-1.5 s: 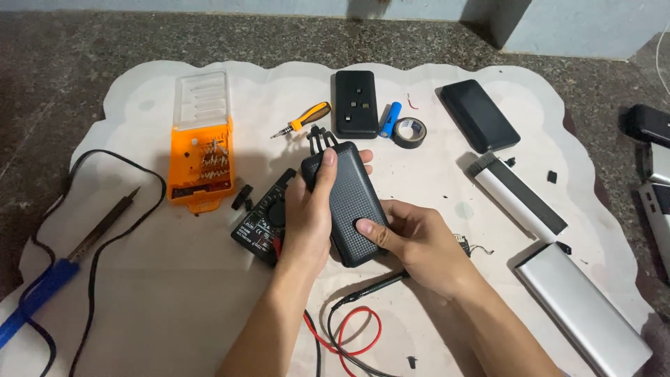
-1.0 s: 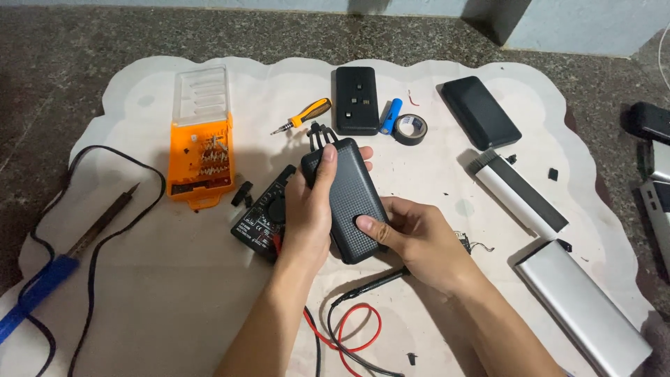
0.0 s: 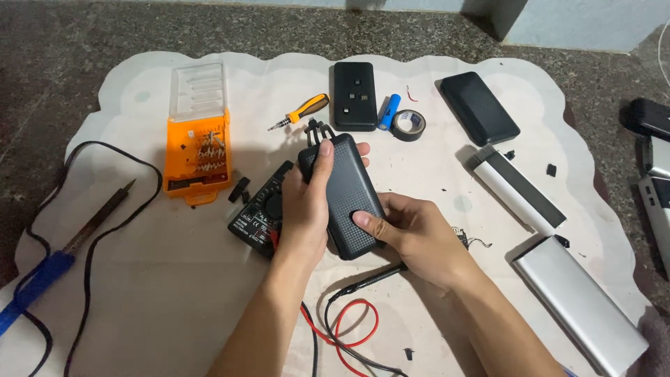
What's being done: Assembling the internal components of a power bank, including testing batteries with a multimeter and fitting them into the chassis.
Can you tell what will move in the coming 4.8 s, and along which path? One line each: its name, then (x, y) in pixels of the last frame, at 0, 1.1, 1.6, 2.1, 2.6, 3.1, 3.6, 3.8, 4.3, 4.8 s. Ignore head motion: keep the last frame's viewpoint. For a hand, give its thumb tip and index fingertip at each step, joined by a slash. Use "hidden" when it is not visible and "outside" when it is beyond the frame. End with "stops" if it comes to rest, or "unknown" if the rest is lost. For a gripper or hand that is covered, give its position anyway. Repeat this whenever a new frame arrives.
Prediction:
left hand: (329, 138)/(355, 153) (344, 150)/(328, 163) (345, 154)/(341, 137) (325, 138)/(347, 136) (356, 161)/(348, 136) (320, 142)/(349, 135) (332, 144)/(344, 134) (332, 148)/(340, 136) (332, 155)/(342, 139) (347, 169)/(351, 138)
right hand: (346, 217)/(351, 208) (353, 223)/(341, 205) (357, 226)/(348, 207) (354, 219)/(345, 203) (360, 204)/(347, 203) (354, 216)/(347, 205) (352, 219)/(344, 203) (354, 211)/(340, 203) (359, 207)/(342, 207) (372, 194)/(352, 200)

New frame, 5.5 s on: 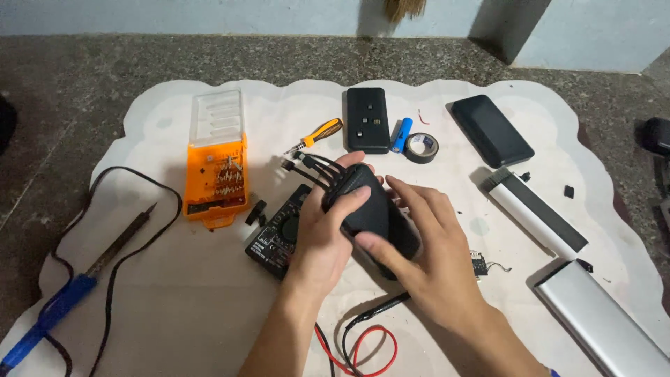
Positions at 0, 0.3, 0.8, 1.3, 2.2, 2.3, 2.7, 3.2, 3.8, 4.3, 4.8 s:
black power bank with built-in cables: (375, 218) (373, 217) (373, 224) (394, 237) (345, 286) (345, 291) (362, 273) (363, 284) (381, 269) (406, 227) (431, 232)
left hand: (361, 195)/(364, 158) (302, 172)/(359, 156) (375, 194)/(373, 162) (400, 222)/(406, 171) (276, 204)/(293, 236) (282, 206)/(296, 240) (292, 190)/(325, 214) (302, 194)/(329, 242) (312, 203)/(377, 183) (399, 209)/(402, 222) (456, 253)/(454, 210)
right hand: (361, 245)/(388, 181) (360, 248)/(373, 189) (365, 256)/(372, 199) (424, 191)/(405, 247) (366, 225)/(349, 275) (363, 232)/(353, 280) (363, 229)/(341, 257) (366, 232)/(346, 269) (397, 213)/(385, 258) (452, 178)/(429, 235) (548, 172)/(483, 197)

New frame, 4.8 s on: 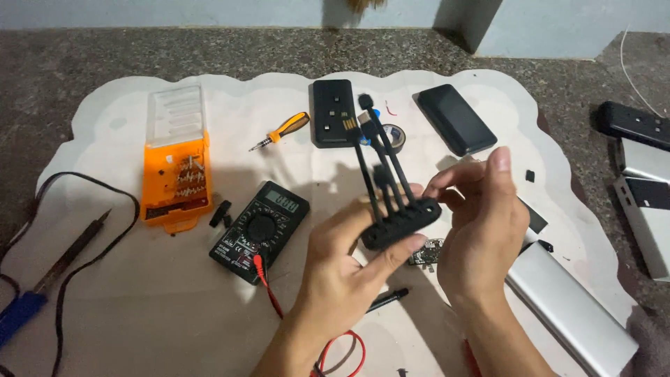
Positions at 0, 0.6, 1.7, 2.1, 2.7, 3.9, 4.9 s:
black power bank with built-in cables: (396, 223) (438, 257) (474, 256) (452, 242) (411, 275) (364, 220) (363, 223)
left hand: (421, 243)/(418, 200) (446, 271)/(450, 239) (403, 275)/(423, 206) (422, 277)/(395, 180) (340, 204)/(354, 239) (281, 185)/(310, 222) (329, 210)/(344, 200)
right hand: (507, 158)/(447, 186) (529, 163)/(478, 218) (565, 147)/(538, 197) (587, 141)/(537, 211) (521, 190)/(451, 274) (374, 224)/(369, 204) (398, 201)/(364, 220)

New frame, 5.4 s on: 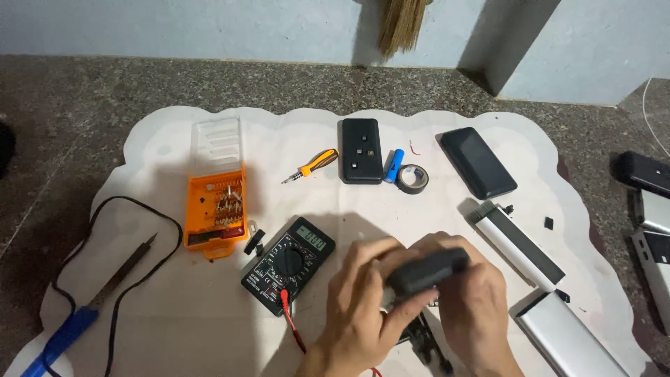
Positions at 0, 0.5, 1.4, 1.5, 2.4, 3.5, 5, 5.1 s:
black power bank with built-in cables: (421, 278) (430, 288) (541, 187) (581, 163) (422, 146) stops
left hand: (431, 293)/(408, 255) (448, 313)/(415, 237) (383, 239)/(373, 207) (393, 239)/(376, 208) (395, 245)/(392, 225) (397, 248)/(396, 228) outside/(391, 371) outside/(396, 376)
right hand: (474, 268)/(422, 252) (481, 247)/(421, 264) (572, 221)/(618, 210) (626, 197)/(643, 199) (474, 165)/(475, 149) outside/(569, 358) outside outside

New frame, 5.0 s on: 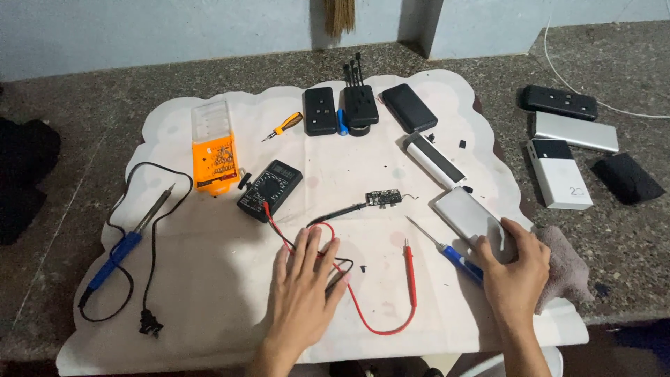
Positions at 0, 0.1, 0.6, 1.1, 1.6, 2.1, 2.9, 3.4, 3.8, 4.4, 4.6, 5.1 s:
white power bank with black display: (558, 174) (558, 174) (558, 174) (558, 174) (558, 168) (539, 161) (446, 233) (445, 234) (436, 239) (437, 238) (421, 245) (366, 246)
red multimeter probe: (410, 274) (410, 274) (410, 274) (410, 274) (410, 274) (410, 274) (410, 274) (410, 274) (399, 260) (332, 257) (304, 258) (296, 257)
small black plastic piece: (363, 269) (363, 269) (363, 269) (363, 269) (363, 269) (363, 269) (367, 264) (335, 197) (309, 142) stops
left hand: (348, 280)/(334, 240) (348, 279)/(334, 239) (340, 271)/(332, 238) (338, 266)/(328, 234) (336, 265)/(328, 237) (329, 263)/(322, 235) (362, 284)/(364, 262) (345, 209)/(351, 209) (395, 267)/(378, 243) (340, 262)/(334, 256) (311, 271)/(302, 262) (302, 274)/(293, 264)
right hand: (480, 244)/(502, 224) (483, 244)/(502, 223) (483, 246)/(495, 227) (545, 200)/(563, 180) (545, 190)/(578, 176) (569, 181)/(556, 164) (468, 256)/(453, 239) (467, 255)/(452, 246) (466, 260)/(438, 255) (463, 267)/(446, 249) (442, 275)/(438, 253) (361, 267)/(382, 235)

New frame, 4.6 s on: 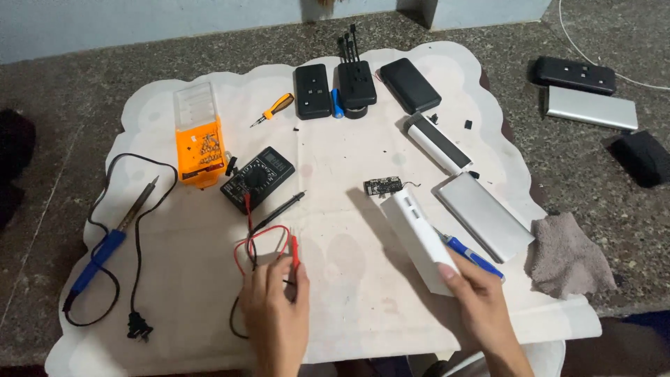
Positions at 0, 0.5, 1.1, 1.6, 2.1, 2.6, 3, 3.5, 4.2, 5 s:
white power bank with black display: (421, 241) (359, 248) (365, 257) stops
small circuit board: (383, 186) (383, 186) (436, 183) (504, 185) (502, 182) (504, 190) stops
red multimeter probe: (295, 258) (286, 257) (288, 263) (290, 258) (291, 261) (290, 263) (294, 268) (269, 275) (290, 269) (260, 285)
black multimeter probe: (281, 209) (281, 209) (281, 209) (281, 209) (281, 209) (281, 209) (266, 219) (404, 189) (453, 299) outside
left hand: (302, 273)/(291, 263) (292, 276)/(283, 266) (293, 277)/(284, 268) (294, 274)/(285, 266) (294, 276)/(286, 266) (298, 280)/(287, 268) (297, 286)/(293, 272) (278, 297)/(266, 284) (291, 288)/(281, 273) (275, 296)/(269, 261)
right hand: (445, 272)/(440, 247) (355, 268)/(378, 231) (434, 203)/(443, 172) (509, 194)/(524, 188) (503, 193)/(516, 189) (340, 233)/(321, 213) (288, 226)/(288, 212) (409, 192)/(422, 181) (428, 250)/(403, 244) outside

